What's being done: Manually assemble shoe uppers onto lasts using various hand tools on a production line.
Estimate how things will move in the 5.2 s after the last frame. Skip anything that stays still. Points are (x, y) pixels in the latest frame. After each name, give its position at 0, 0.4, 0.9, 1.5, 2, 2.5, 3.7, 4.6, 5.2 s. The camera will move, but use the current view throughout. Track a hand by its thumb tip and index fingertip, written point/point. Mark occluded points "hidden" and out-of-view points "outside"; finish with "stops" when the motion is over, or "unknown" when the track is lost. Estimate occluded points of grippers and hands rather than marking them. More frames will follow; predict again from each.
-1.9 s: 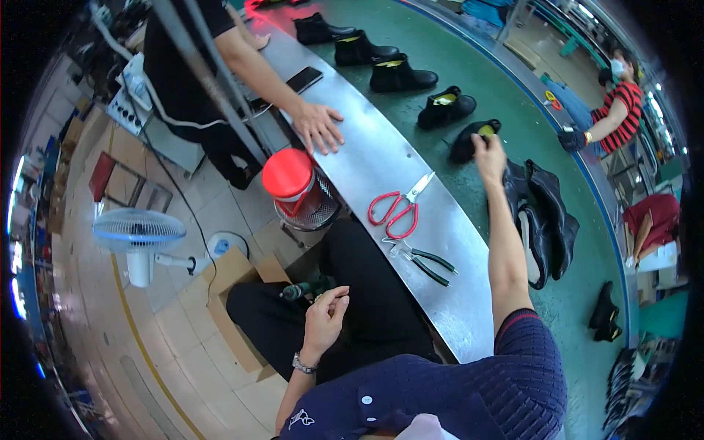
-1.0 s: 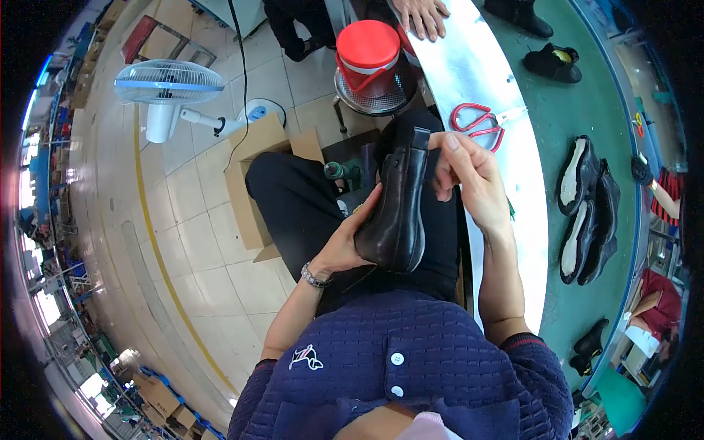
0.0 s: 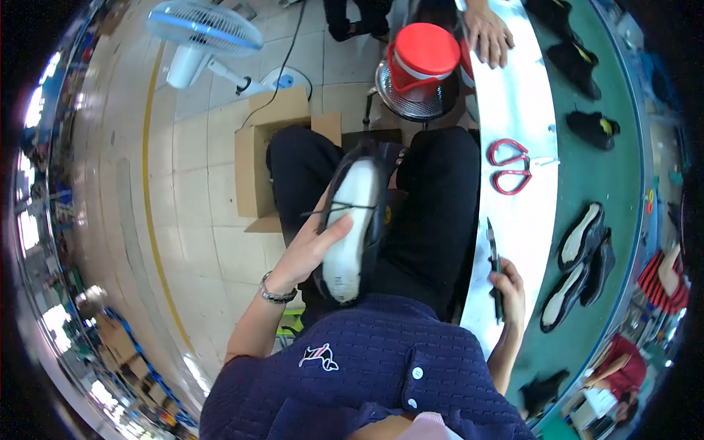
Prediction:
black ankle boot on a last: (354, 223) (366, 219) (361, 217) (359, 217) (363, 218) (358, 211) (360, 214) (363, 207) (363, 207)
red-handled scissors: (518, 165) (518, 165) (518, 165) (518, 165) (518, 165) (518, 165) (404, 267) (396, 258) (523, 182)
green-handled lasting pliers: (495, 269) (437, 227) (403, 198) (398, 177) (378, 147) (519, 246) (520, 245) (520, 245) hidden
black tie string: (350, 207) (357, 192) (358, 193) (363, 195) (366, 192) (354, 192) (356, 185) hidden hidden
left hand: (346, 217)/(341, 190) (351, 199)/(338, 168) (350, 167)/(350, 147) (341, 187)/(356, 153) (343, 185)/(358, 156) (326, 181)/(354, 153) (338, 189)/(337, 187) (318, 208)/(322, 200) (305, 170)/(293, 136)
right hand: (490, 277)/(493, 259) (436, 255)/(441, 202) (397, 217)/(407, 172) (418, 221)/(404, 157) (386, 186)/(381, 124) (505, 255)/(530, 240) (428, 308)/(404, 289) (400, 271)/(395, 295) (507, 190)/(523, 193)

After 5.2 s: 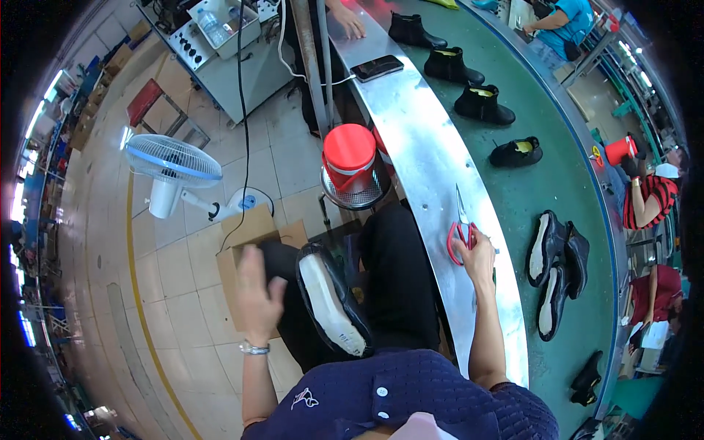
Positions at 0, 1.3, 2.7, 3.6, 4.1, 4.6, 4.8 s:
black ankle boot on a last: (332, 301) (369, 223) (355, 238) (351, 241) stops
red-handled scissors: (462, 229) (448, 204) stops
green-handled lasting pliers: hidden (408, 233) (409, 195) (391, 212) (375, 217) (373, 251) (380, 253)
left hand: (282, 283)/(266, 259) (376, 227)/(356, 198) (379, 252)/(368, 220) (377, 251)/(365, 220) (373, 246)/(362, 223) (342, 232)/(340, 207) (354, 247)/(338, 213)
right hand: (453, 242)/(469, 237) (417, 246)/(403, 216) (408, 214)/(404, 184) (400, 231)/(396, 194) (397, 235)/(387, 195) (389, 262)/(379, 239) (390, 264)/(380, 242)

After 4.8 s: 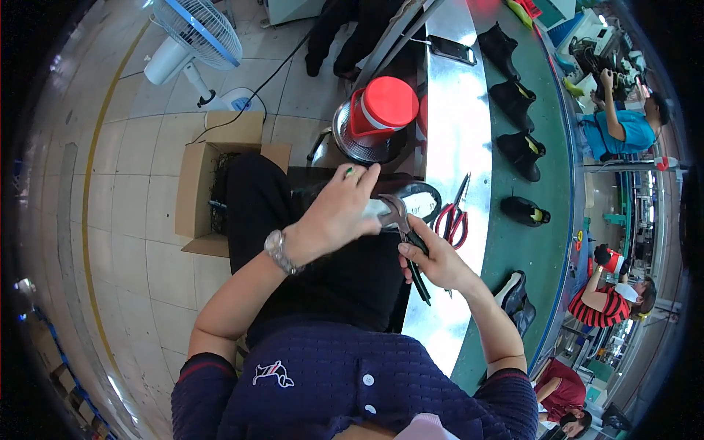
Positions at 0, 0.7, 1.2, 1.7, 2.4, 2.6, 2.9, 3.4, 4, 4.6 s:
black ankle boot on a last: (376, 205) (376, 213) (374, 201) (374, 196) (380, 191) (356, 208) (326, 243) (309, 241) (315, 242) (311, 249)
green-handled lasting pliers: (407, 238) (405, 243) (411, 203) (411, 185) (364, 193) (399, 184) (385, 243) (322, 259) (316, 272) (304, 208)
left hand: (374, 215)/(374, 173) (362, 226)/(373, 201) (368, 217)/(375, 195) (369, 218)/(373, 206) (335, 222)/(341, 177) (324, 224)/(343, 173) (323, 271)/(294, 210) (281, 258)/(277, 243) (288, 230)/(308, 213) (306, 234)/(307, 207)
right hand: (402, 249)/(397, 220) (401, 261)/(404, 227) (414, 226)/(416, 178) (393, 226)/(403, 176) (369, 220)/(382, 172) (399, 215)/(407, 167) (383, 270)/(395, 220) (341, 281)/(320, 238) (346, 288)/(313, 257) (337, 234)/(302, 189)

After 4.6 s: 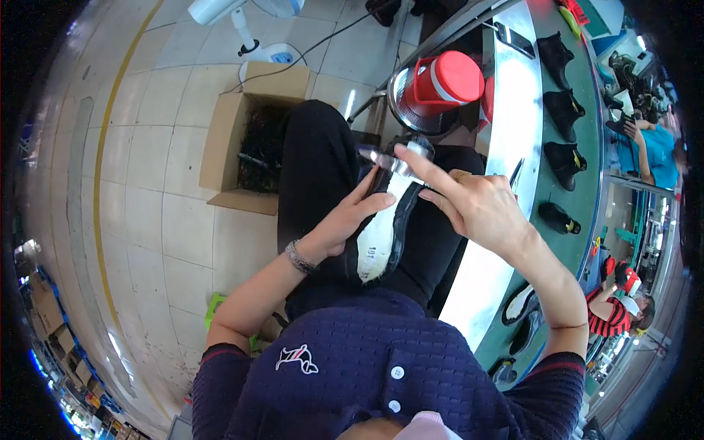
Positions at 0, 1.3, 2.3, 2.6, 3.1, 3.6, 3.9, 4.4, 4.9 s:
green-handled lasting pliers: (405, 170) (400, 252) (354, 254) (344, 269) (392, 200) (355, 282) (367, 299) (412, 249) (437, 211)
left hand: (392, 198)/(382, 170) (357, 220)/(370, 194) (343, 251)/(353, 229) (367, 264)/(351, 180) (362, 230)/(355, 195) (365, 260)/(353, 189) (366, 278)/(368, 219) (388, 275)/(373, 213) (389, 266)/(378, 200)
right hand: (431, 202)/(410, 150) (436, 261)/(376, 248) (410, 262)/(356, 233) (397, 267)/(351, 243) (410, 227)/(388, 178) (389, 283)/(351, 261) (399, 285)/(355, 274) (431, 274)/(428, 228) (440, 246)/(462, 197)

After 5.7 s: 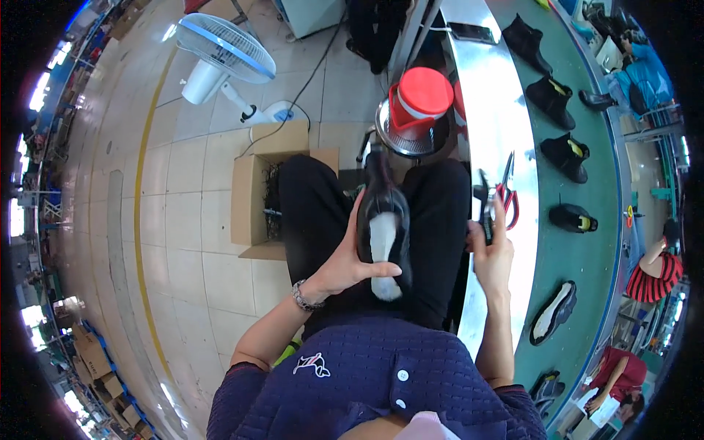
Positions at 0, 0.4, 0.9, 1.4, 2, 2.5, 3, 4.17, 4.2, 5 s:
black ankle boot on a last: (384, 225) (403, 233) (517, 232) (583, 290) (557, 278) stops
black ankle boot on a last: (573, 219) (573, 219) (573, 219) (573, 219) (573, 224) (542, 260) (403, 225) (372, 228) (373, 227) (367, 211)
green-handled lasting pliers: (485, 207) (506, 246) (512, 250) (519, 256) (519, 256) hidden hidden (507, 267) (506, 265) (407, 203)
left hand: (397, 269)/(368, 195) (398, 281)/(382, 198) (460, 317)/(499, 246) outside (480, 393)/(508, 392) (468, 284)/(514, 218) (388, 269)/(386, 201) (372, 212)/(363, 197) (376, 213)/(364, 195) (362, 184)/(366, 170)
right hand: (472, 228)/(495, 195) (480, 271)/(503, 244) (507, 286)/(531, 253) (570, 310)/(583, 310) (572, 224)/(574, 230) (594, 237)/(591, 241) (465, 196)/(457, 181) (516, 252)/(512, 243) (514, 250)/(511, 237) (410, 222)/(408, 183)

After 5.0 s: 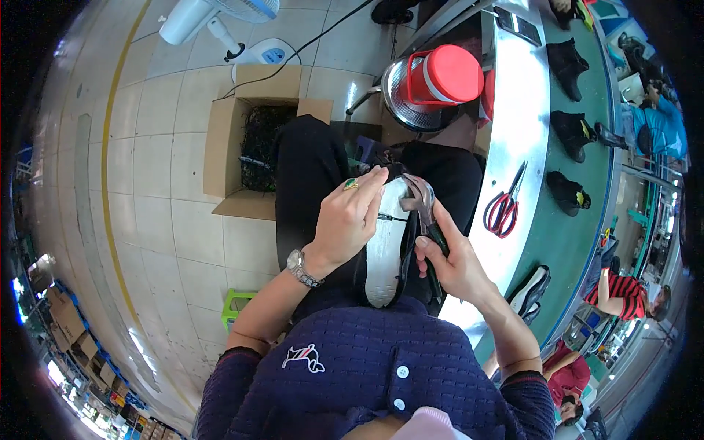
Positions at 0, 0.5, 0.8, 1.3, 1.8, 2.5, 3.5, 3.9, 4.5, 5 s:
red-handled scissors: (505, 205) (505, 205) (505, 205) (505, 205) (505, 205) (481, 249) (499, 286) (519, 216) (538, 221) (538, 221)
green-handled lasting pliers: (429, 228) (452, 195) (422, 192) (442, 176) (510, 242) (516, 264) (516, 264) (516, 264) (515, 265) (529, 226)
black tie string: (391, 218) (393, 218) (393, 215) (391, 213) (380, 212) (392, 212) (372, 217) (367, 213) (220, 132) hidden
left hand: (379, 190)/(386, 174) (369, 202)/(391, 176) (369, 200)/(389, 175) (368, 193)/(384, 171) (356, 190)/(402, 170) (383, 226)/(373, 182) (366, 223)/(363, 220) (358, 217)/(357, 215) (209, 141)/(209, 143) (389, 183)/(376, 162)
right hand: (423, 241)/(428, 195) (449, 235)/(466, 168) (431, 225)/(440, 167) (418, 212)/(434, 158) (494, 248)/(517, 237) (465, 271)/(459, 251) (462, 270)/(447, 283) (491, 218)/(502, 217) (516, 255)/(511, 243) (480, 208)/(498, 163)

